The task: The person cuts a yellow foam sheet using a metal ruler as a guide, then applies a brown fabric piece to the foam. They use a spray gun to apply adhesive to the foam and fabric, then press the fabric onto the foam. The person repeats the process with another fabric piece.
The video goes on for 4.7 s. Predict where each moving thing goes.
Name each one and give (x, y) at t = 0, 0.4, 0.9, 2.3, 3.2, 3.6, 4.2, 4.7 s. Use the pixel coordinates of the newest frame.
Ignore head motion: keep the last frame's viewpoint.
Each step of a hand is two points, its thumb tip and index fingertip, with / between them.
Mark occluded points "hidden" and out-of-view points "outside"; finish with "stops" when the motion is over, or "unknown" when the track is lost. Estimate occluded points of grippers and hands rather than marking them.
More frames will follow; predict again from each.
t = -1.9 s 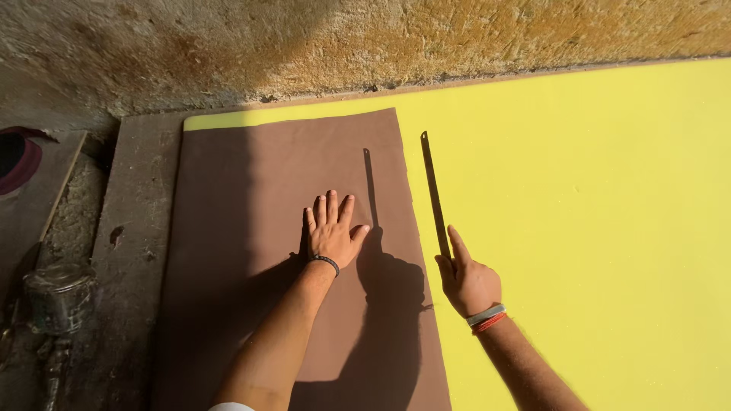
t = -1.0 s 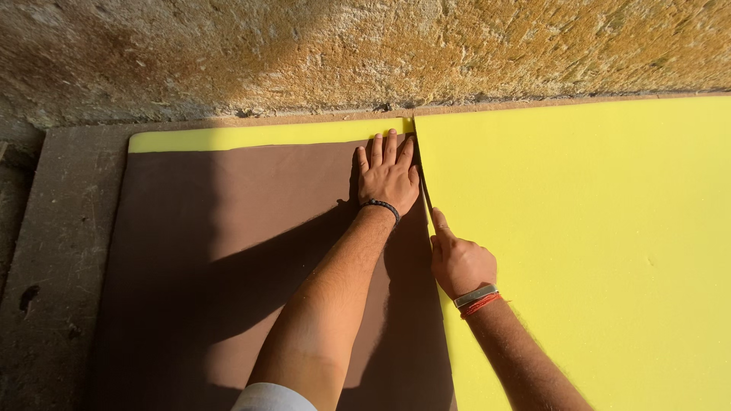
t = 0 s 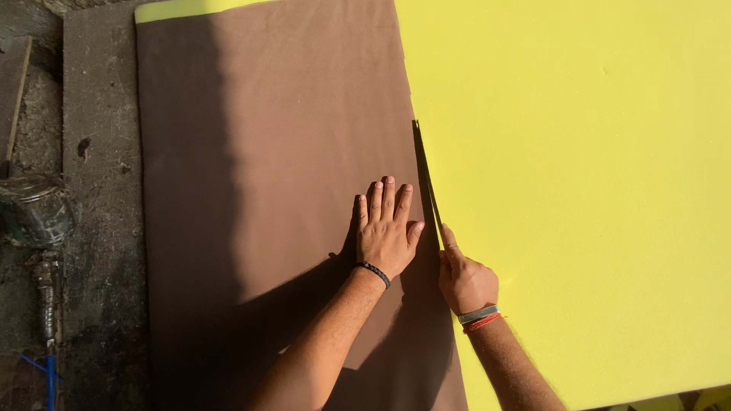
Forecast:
metal ruler blade: (429, 183) (436, 265) (451, 370) outside (676, 276) (427, 188) (349, 103) (641, 134)
brown fabric piece: (291, 194) (291, 194) (291, 194) (291, 194) (258, 215) (259, 213) (259, 238) (392, 197)
large yellow foam sheet: (583, 183) (583, 183) (583, 183) (715, 154) (674, 243) stops
cut yellow foam panel: hidden hidden hidden (345, 110) (262, 124) (219, 144) (213, 128) (509, 53)
left hand: (421, 221)/(407, 185) (425, 285)/(412, 248) (427, 337)/(419, 296) (603, 347)/(628, 341) (321, 347)/(323, 363) (271, 343)/(276, 329) (236, 400)/(250, 410) (255, 395)/outside
right hand: (443, 253)/(445, 223) (448, 336)/(450, 307) outside outside (641, 303)/(633, 297) (423, 237)/(420, 234) (332, 176)/(329, 172) (521, 172)/(543, 199)

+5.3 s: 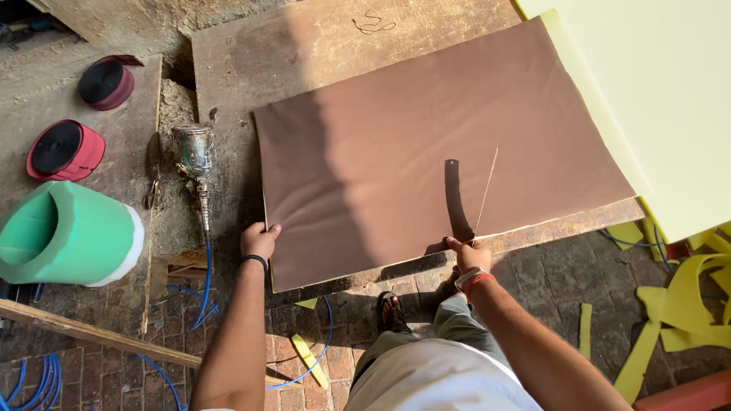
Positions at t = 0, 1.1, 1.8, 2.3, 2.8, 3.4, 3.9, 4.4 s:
metal ruler blade: (485, 196) (527, 107) (507, 112) (535, 179) (520, 135) (528, 160) (542, 204) (553, 238)
brown fabric piece: (428, 154) (404, 170) stops
cut yellow foam panel: (594, 103) (535, 106) hidden hidden hidden hidden hidden hidden
left hand: (282, 221)/(277, 222) (491, 142)/(478, 112) (495, 94)/(488, 71) (498, 102)/(490, 74) (521, 189)/(510, 155) (523, 191)/(513, 156) (525, 190)/(513, 158) (553, 251)/(543, 210)
right hand: (448, 236)/(453, 243) (540, 155)/(545, 137) (523, 163)/(524, 143) (557, 230)/(558, 206) (535, 190)/(536, 170) (547, 215)/(546, 193) (567, 265)/(566, 239) (583, 309)/(581, 279)

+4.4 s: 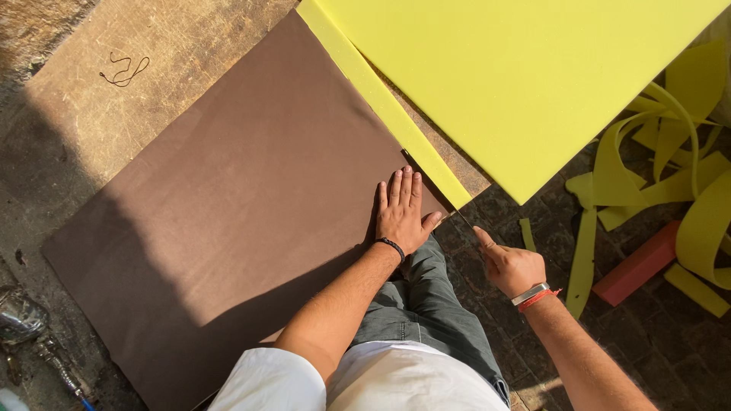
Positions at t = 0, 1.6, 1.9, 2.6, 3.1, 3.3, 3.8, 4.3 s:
metal ruler blade: (441, 194) outside (656, 175) outside outside outside (451, 53) (439, 48)
brown fabric piece: (246, 211) (246, 211) (246, 211) (246, 211) (246, 211) (234, 219) (229, 221) (248, 214)
large yellow foam sheet: (520, 69) (520, 69) (520, 69) outside outside outside outside outside
yellow foam strip: (384, 105) outside (679, 303) hidden hidden hidden hidden hidden
right hand: (489, 257)/(477, 228) (668, 279)/(663, 287) (600, 222)/(599, 228) (621, 64)/(615, 68) (541, 58)/(540, 70) (544, 66)/(549, 75) (487, 94)/(488, 95) (472, 92)/(472, 94)

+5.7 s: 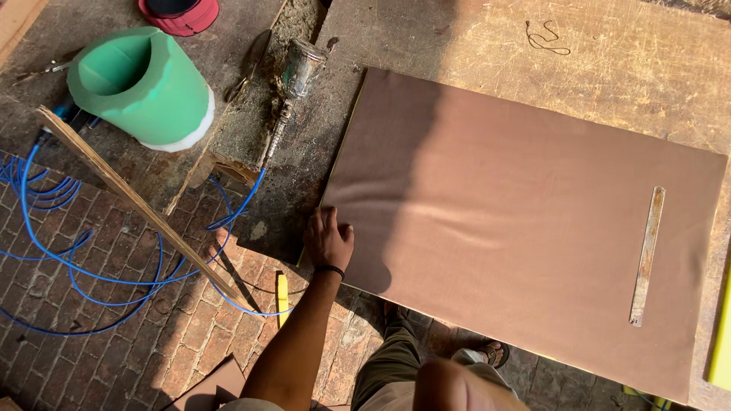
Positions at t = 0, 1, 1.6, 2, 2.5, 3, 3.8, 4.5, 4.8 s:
brown fabric piece: (514, 223) (517, 223) (524, 215) (581, 238) (603, 232) stops
metal spray gun: (297, 82) (297, 82) (297, 82) (297, 82) (297, 82) (297, 82) (297, 82) (311, 92) (307, 91)
left hand: (350, 227)/(332, 206) (366, 223)/(350, 213) (540, 250)/(523, 231) (613, 320)/(615, 302) (466, 257)/(461, 243) (370, 254)/(374, 245) (285, 184)/(273, 182) (294, 158)/(284, 150) (288, 156)/(285, 152)
right hand: (446, 399)/(427, 351) outside/(396, 399) (649, 273)/(632, 250) (717, 289)/(717, 280) (611, 250)/(615, 238) (426, 236)/(434, 227) (298, 177)/(302, 169) (334, 179)/(335, 175) (329, 177)/(330, 173)

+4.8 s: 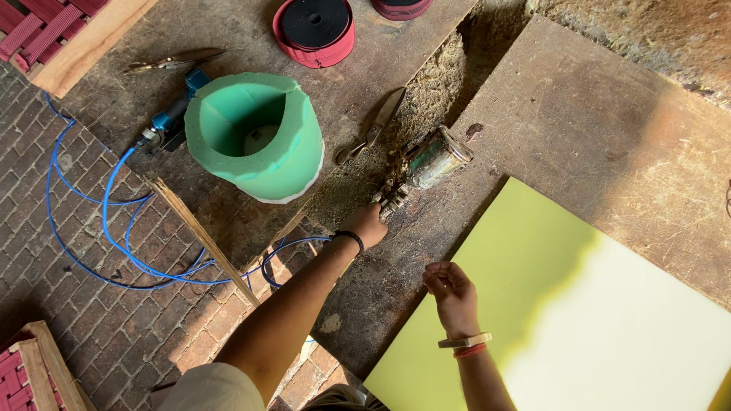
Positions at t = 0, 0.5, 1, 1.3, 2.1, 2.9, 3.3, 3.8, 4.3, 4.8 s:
metal spray gun: (428, 166) (394, 160) (373, 199) (441, 254) outside outside outside (627, 310) outside outside
blue air hose: (160, 274) (160, 274) (160, 274) (177, 362) outside outside outside outside outside outside
left hand: (382, 225)/(377, 214) (369, 231)/(367, 238) (401, 307)/(397, 280) outside/(408, 332) outside outside outside outside outside outside
right hand: (424, 274)/(425, 268) (408, 286)/(409, 276) (358, 279)/(388, 239) (411, 327)/(452, 286) outside outside (650, 284)/(653, 280) (574, 363)/(576, 359) outside outside

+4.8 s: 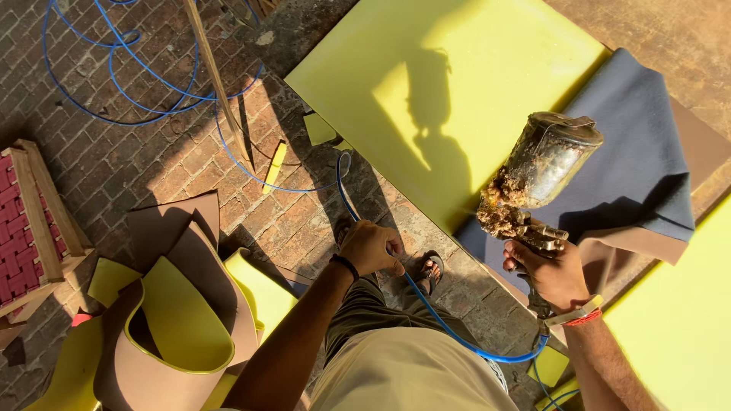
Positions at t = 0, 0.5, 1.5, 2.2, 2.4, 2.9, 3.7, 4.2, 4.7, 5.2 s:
metal spray gun: (535, 177) (701, 119) (545, 55) (583, 131) (630, 92) (649, 120) (598, 82) (481, 88) outside outside
blue air hose: (340, 188) (342, 169) (284, 173) (325, 174) (304, 166) (345, 162) (289, 134) (247, 127) (204, 75) (186, 72)
left hand: (402, 274)/(394, 253) (424, 247)/(410, 236) (378, 229)/(361, 211) (406, 243)/(391, 227) (397, 227)/(379, 215) (428, 236)/(412, 222) (373, 203)/(357, 191) (312, 192)/(300, 176) (261, 123)/(252, 112) (223, 105)/(223, 103)
right hand: (510, 241)/(511, 239) (618, 177)/(632, 161) (506, 137)/(507, 121) (542, 200)/(552, 175) (557, 164)/(572, 141) (586, 186)/(601, 160) (522, 151)/(533, 134) (434, 150)/(448, 139) (414, 20)/(433, 10) outside

